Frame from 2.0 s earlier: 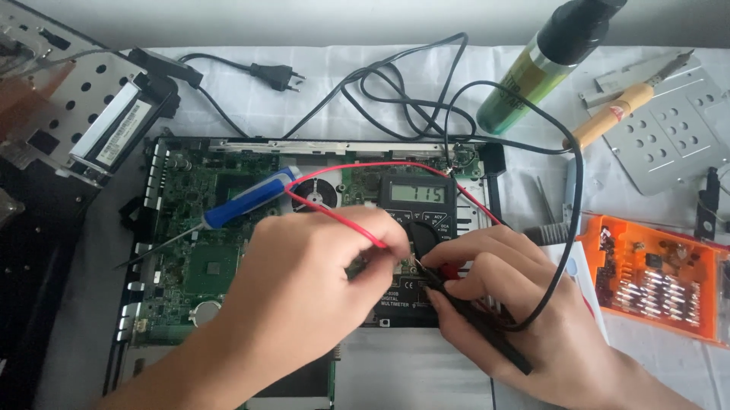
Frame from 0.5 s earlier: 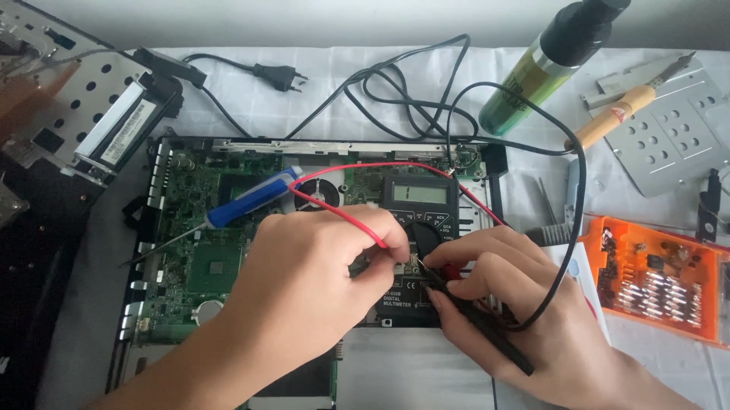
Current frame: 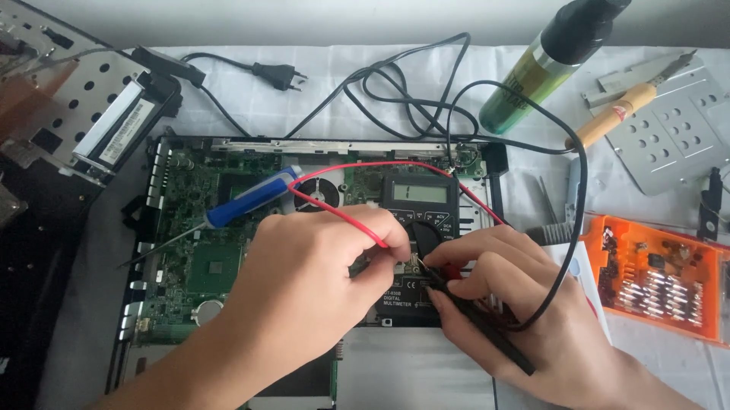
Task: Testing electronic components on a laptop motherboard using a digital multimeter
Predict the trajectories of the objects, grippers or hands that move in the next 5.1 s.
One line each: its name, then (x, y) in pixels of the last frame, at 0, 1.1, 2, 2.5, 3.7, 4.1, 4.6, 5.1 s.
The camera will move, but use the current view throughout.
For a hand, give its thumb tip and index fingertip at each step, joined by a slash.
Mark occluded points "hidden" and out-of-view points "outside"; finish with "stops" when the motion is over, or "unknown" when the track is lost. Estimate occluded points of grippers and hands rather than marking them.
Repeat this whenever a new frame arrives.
black multimeter probe: (477, 317) (477, 317) (475, 316) (475, 317) (488, 295) stops
right hand: (437, 297)/(472, 303) (437, 297)/(473, 305) (436, 298)/(468, 304) (437, 299)/(469, 302) (445, 291)/(465, 287) stops

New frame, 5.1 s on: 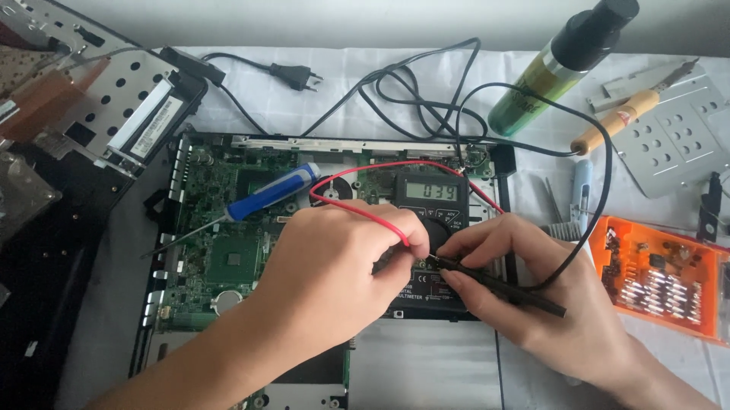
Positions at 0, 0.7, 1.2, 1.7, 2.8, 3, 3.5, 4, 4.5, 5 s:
red multimeter probe with lead: (406, 243) (405, 244) (400, 233) (409, 244) (414, 249) (415, 250) (413, 245) (398, 228) (396, 239) (372, 216)
left hand: (401, 251)/(416, 256) (400, 252)/(416, 256) (400, 239)/(413, 241) (399, 240)/(416, 243) (390, 236)/(424, 245) (389, 238)/(425, 245) (390, 235)/(425, 242) (404, 238)/(415, 240) (392, 249)/(407, 255) (377, 236)/(390, 245)

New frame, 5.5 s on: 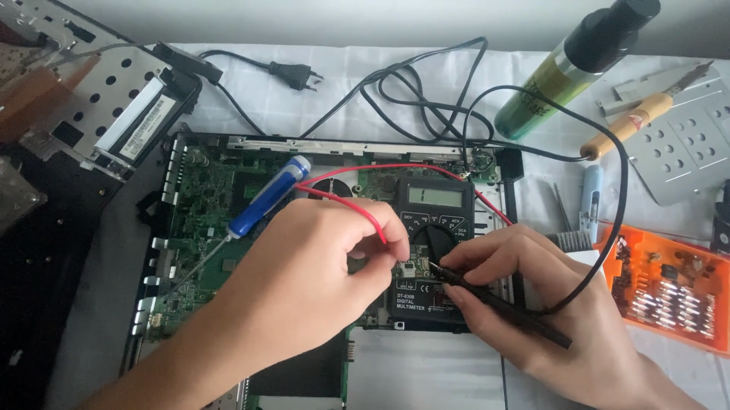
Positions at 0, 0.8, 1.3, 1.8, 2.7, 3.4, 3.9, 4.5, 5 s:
red multimeter probe with lead: (384, 241) (387, 245) (391, 250) (398, 252) (397, 246) (401, 256) (403, 260) (407, 256) (404, 264)
left hand: (380, 255)/(395, 265) (385, 255)/(399, 262) (389, 258)/(403, 262) (395, 256)/(416, 251) (411, 256)/(407, 258) (400, 266)/(393, 278) (376, 270)/(373, 287) (415, 257)/(404, 265) (417, 268)/(419, 272)

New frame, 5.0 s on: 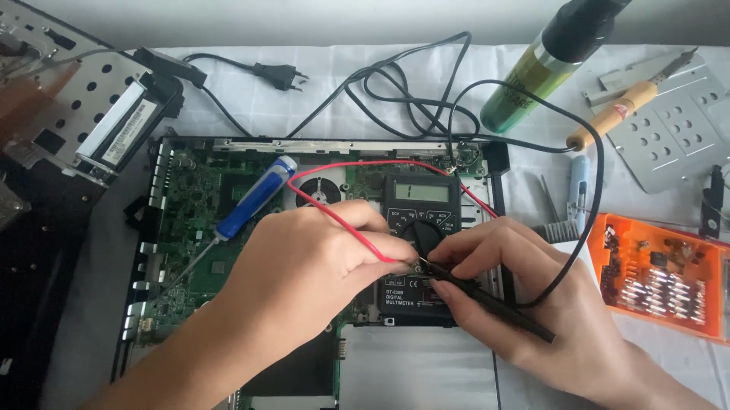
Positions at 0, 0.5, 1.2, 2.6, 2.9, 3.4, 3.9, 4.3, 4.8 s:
red multimeter probe with lead: (390, 260) (389, 257) (388, 256) (391, 256) (390, 256) (390, 253) (384, 226) (366, 226) (369, 233)
black multimeter probe: (487, 298) (486, 299) (487, 298) (494, 280) (493, 282) stops
left hand: (403, 263)/(406, 267) (398, 256)/(408, 261) (403, 261)/(409, 258) (403, 263)/(411, 260) (403, 263)/(413, 259) (400, 258)/(414, 255) (400, 228)/(409, 247) (377, 229)/(392, 233) (382, 239)/(389, 239)
right hand: (445, 290)/(465, 286) (445, 291)/(465, 285) (446, 290)/(466, 285) (445, 279)/(447, 262) stops

